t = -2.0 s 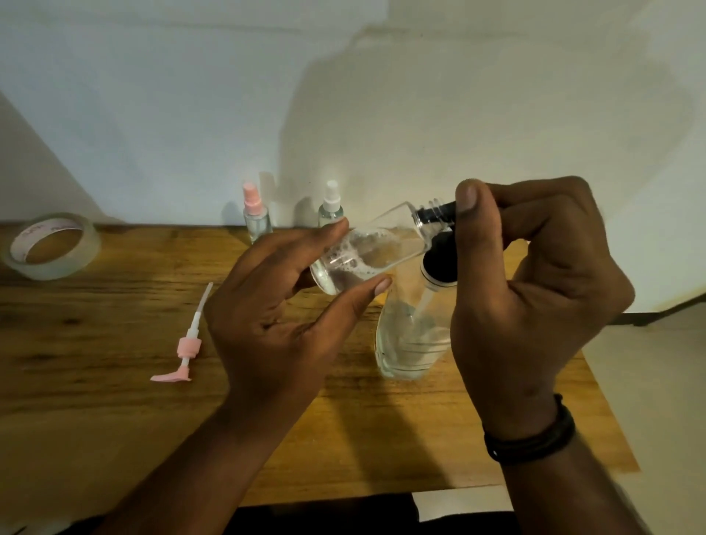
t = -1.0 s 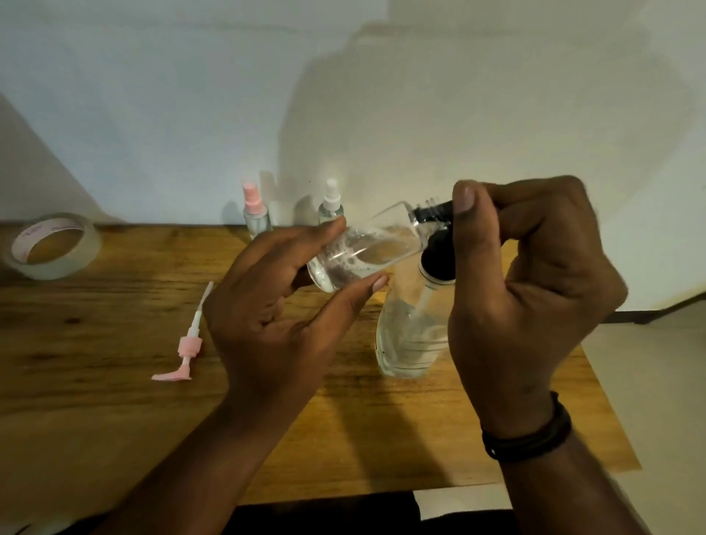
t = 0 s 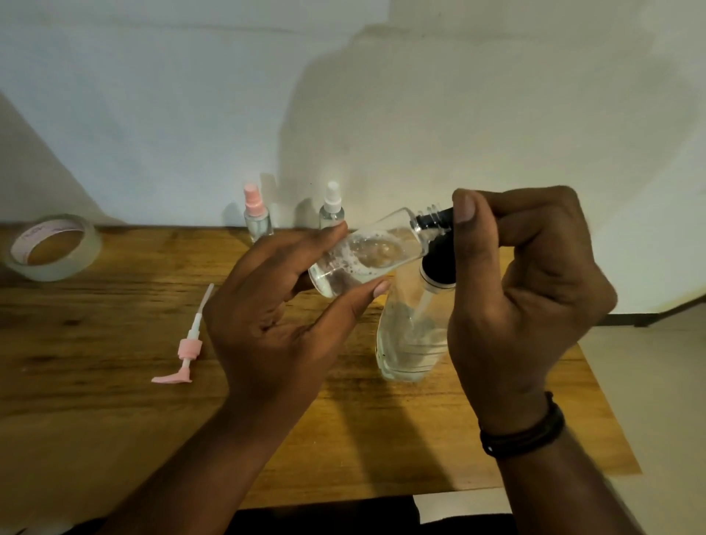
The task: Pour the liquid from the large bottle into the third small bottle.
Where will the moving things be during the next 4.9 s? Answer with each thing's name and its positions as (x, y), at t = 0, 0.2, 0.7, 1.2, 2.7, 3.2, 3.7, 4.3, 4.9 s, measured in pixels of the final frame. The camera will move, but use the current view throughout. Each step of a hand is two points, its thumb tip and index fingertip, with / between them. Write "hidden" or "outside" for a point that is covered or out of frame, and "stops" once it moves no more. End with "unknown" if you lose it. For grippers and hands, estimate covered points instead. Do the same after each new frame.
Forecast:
right hand: (476, 204)/(464, 236) (485, 196)/(474, 227) (486, 199)/(466, 238) (481, 197)/(466, 234) (487, 195)/(468, 235) (482, 192)/(470, 230) (481, 195)/(467, 227) (490, 193)/(472, 235) (484, 193)/(474, 234)

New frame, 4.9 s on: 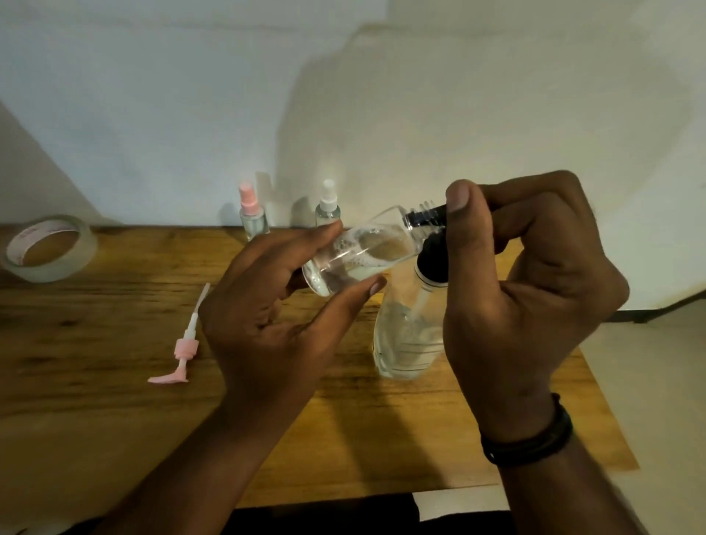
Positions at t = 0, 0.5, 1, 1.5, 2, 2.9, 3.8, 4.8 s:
right hand: (474, 190)/(464, 231) (475, 194)/(459, 229) (476, 195)/(453, 236) (478, 193)/(460, 235) (473, 194)/(454, 234) (471, 200)/(453, 238) (468, 200)/(452, 244) (466, 197)/(451, 233)

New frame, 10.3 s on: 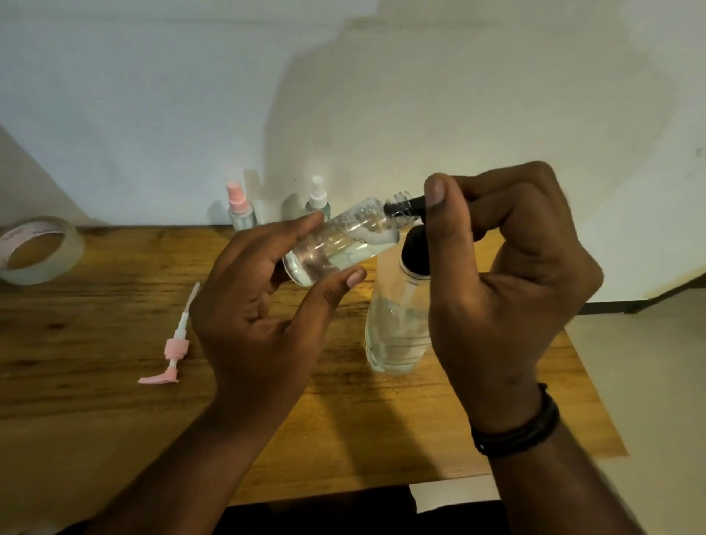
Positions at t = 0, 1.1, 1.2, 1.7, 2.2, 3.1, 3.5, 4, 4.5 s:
right hand: (452, 186)/(438, 224) (472, 182)/(450, 224) (468, 186)/(447, 228) (473, 183)/(453, 227) (458, 188)/(441, 226) (472, 179)/(453, 226) (468, 185)/(448, 228) (465, 185)/(447, 230) (464, 180)/(449, 215)

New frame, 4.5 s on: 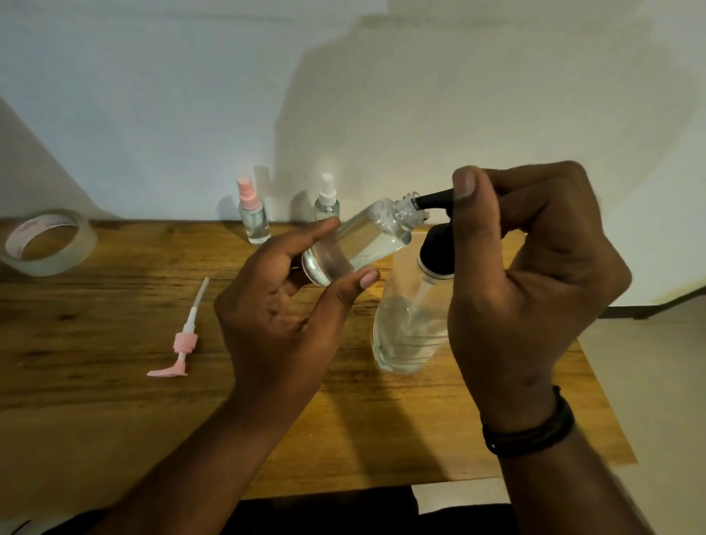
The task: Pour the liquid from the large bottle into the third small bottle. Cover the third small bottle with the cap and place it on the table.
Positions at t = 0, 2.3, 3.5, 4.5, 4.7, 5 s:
small clear plastic bottle: (359, 240) hidden (118, 202) (142, 204) (155, 192) (46, 40)
pink pump cap with tube: (185, 342) (185, 342) hidden (256, 279) (257, 262) (238, 147)

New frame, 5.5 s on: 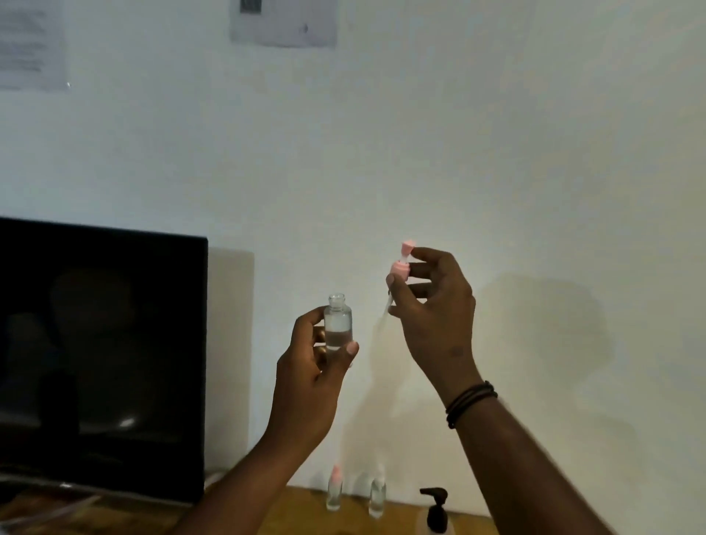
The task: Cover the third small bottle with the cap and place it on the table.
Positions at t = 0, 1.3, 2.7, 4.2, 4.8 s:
small clear plastic bottle: (338, 324) (369, 290) (379, 296) stops
pink pump cap with tube: (399, 271) (377, 251) (386, 258) (380, 264) (377, 262)
left hand: (355, 345)/(335, 312) (393, 311)/(372, 274) (403, 319)/(378, 281) (396, 317)/(373, 282) (399, 315)/(374, 280)
right hand: (397, 267)/(410, 250) (371, 242)/(379, 210) (373, 249)/(387, 218) (372, 260)/(397, 222) (377, 254)/(404, 225)

